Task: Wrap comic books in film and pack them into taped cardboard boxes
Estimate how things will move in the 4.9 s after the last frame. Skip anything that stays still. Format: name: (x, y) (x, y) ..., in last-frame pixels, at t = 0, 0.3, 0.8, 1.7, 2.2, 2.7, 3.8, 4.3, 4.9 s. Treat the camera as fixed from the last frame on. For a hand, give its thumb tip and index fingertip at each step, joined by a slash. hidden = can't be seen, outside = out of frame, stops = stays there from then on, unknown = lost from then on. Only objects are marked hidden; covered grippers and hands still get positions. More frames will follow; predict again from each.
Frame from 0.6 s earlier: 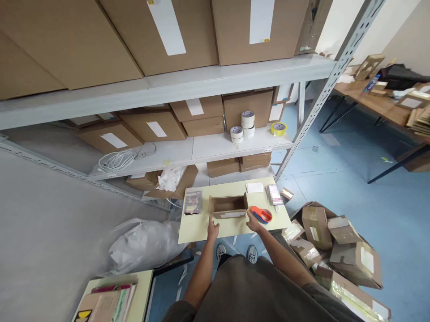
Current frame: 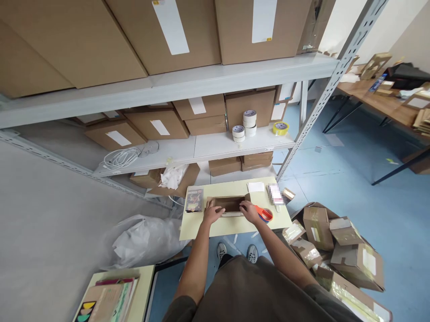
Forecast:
small brown cardboard box: (228, 206) (229, 206) (229, 205) (224, 201) (224, 201) (224, 201) (224, 201) (223, 198) (227, 197)
film-wrapped comic books: (194, 200) (194, 200) (194, 200) (185, 198) (181, 199) (169, 199) (213, 186) (210, 192) (210, 192)
left hand: (224, 211)/(221, 207) (229, 220)/(223, 214) (229, 216)/(223, 216) (196, 203)/(195, 198) (188, 210)/(187, 206) (177, 211)/(181, 204) (226, 195)/(227, 196) (209, 200)/(209, 198) (218, 210)/(217, 202)
right hand: (241, 207)/(238, 204) (241, 211)/(237, 198) (239, 202)/(238, 195) (193, 199)/(196, 195) (186, 203)/(188, 203) (184, 205)/(188, 205) (230, 186)/(223, 180) (226, 185)/(223, 180) (242, 199)/(247, 192)

